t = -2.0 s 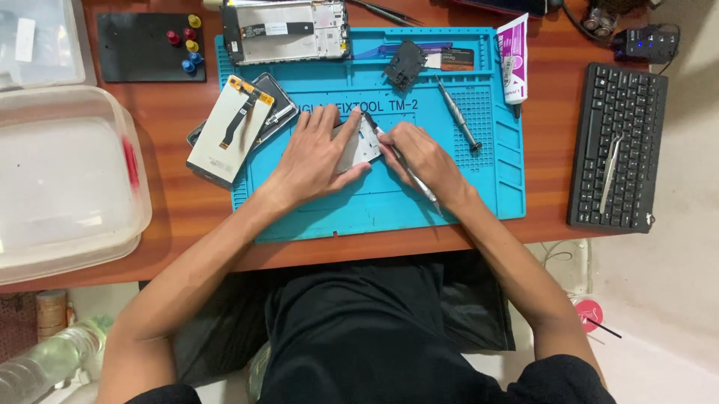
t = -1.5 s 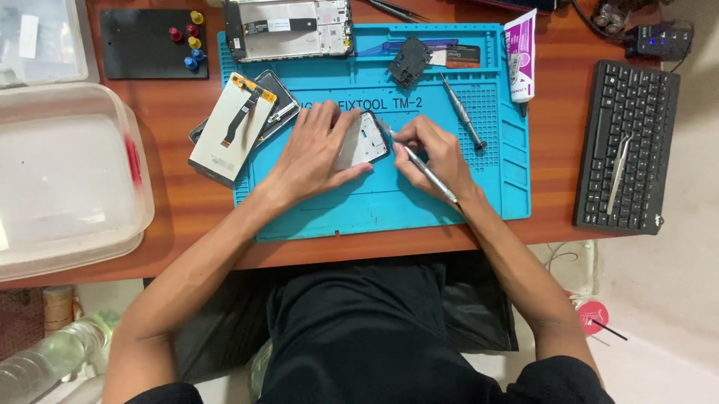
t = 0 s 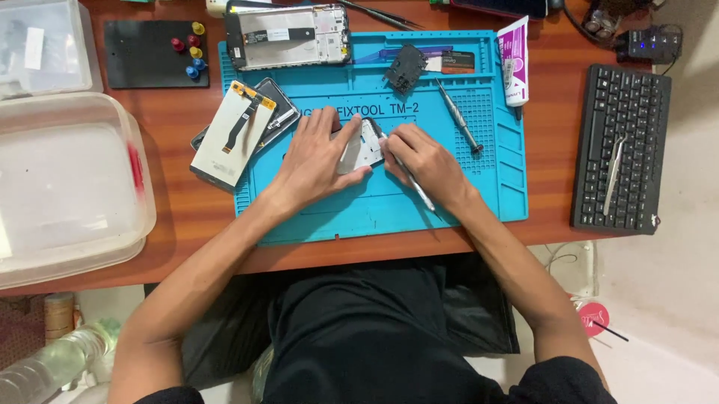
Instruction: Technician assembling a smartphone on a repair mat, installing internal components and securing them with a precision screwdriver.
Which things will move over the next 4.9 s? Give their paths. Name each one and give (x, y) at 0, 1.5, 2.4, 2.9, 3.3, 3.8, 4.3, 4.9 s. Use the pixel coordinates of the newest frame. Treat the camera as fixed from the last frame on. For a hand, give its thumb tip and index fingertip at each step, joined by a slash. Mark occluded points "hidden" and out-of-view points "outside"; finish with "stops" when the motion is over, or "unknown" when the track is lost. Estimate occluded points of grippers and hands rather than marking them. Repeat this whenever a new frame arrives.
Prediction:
right hand: (384, 151)/(394, 162) (387, 157)/(392, 160) (387, 158)/(393, 164) (387, 156)/(392, 161) (386, 155)/(392, 160) (386, 150)/(390, 155) (386, 149)/(390, 155) (385, 145)/(388, 148)

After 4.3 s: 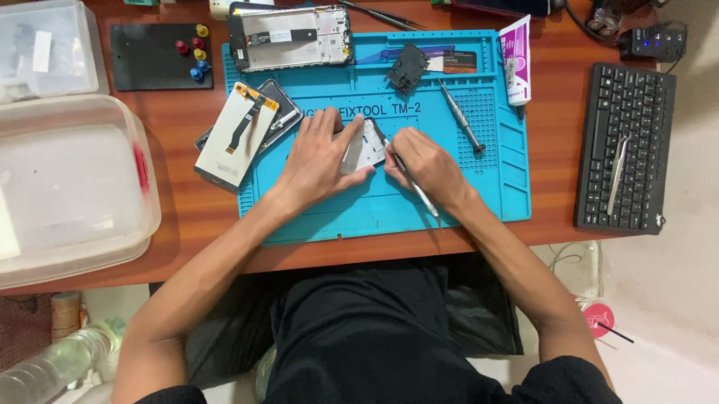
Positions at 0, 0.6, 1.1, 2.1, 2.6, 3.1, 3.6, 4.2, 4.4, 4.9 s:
silver precision knife: (410, 177) (407, 165) (418, 166) (416, 161) (420, 174) (423, 168) (431, 156) (433, 159) (419, 167) (407, 160)
right hand: (388, 149)/(392, 155) (387, 146)/(390, 148) (390, 142)/(391, 140) (386, 140)/(389, 139) (386, 150)/(392, 150) (395, 143)/(397, 142) (406, 129)/(411, 127) (404, 135)/(400, 126) (389, 150)/(392, 143) (383, 141)/(384, 140)

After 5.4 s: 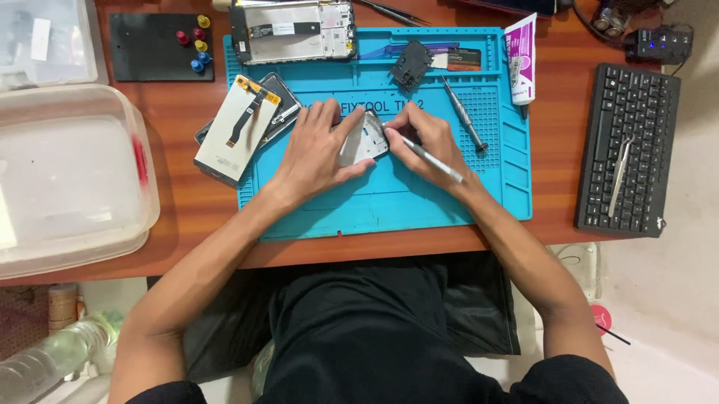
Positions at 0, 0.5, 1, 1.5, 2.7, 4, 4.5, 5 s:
silver precision knife: (421, 153) (421, 170) (406, 156) (419, 172) (404, 152) (410, 156) (402, 147) (407, 151)
right hand: (386, 131)/(390, 130) (392, 147)/(393, 145) (384, 138)/(388, 141) (392, 148)/(397, 151) (380, 130)/(385, 133) stops

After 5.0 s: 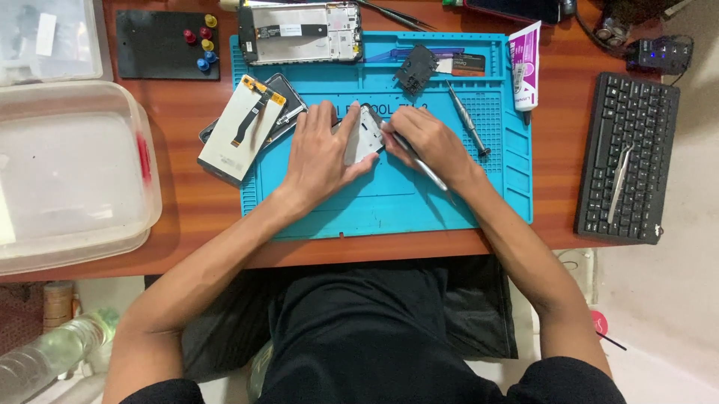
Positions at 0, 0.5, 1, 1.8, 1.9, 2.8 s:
silver precision knife: (411, 154) (419, 150) (431, 170) (415, 156) stops
right hand: (381, 133)/(391, 137) (385, 127)/(386, 126) (392, 147)/(398, 146) (385, 132)/(386, 131) stops

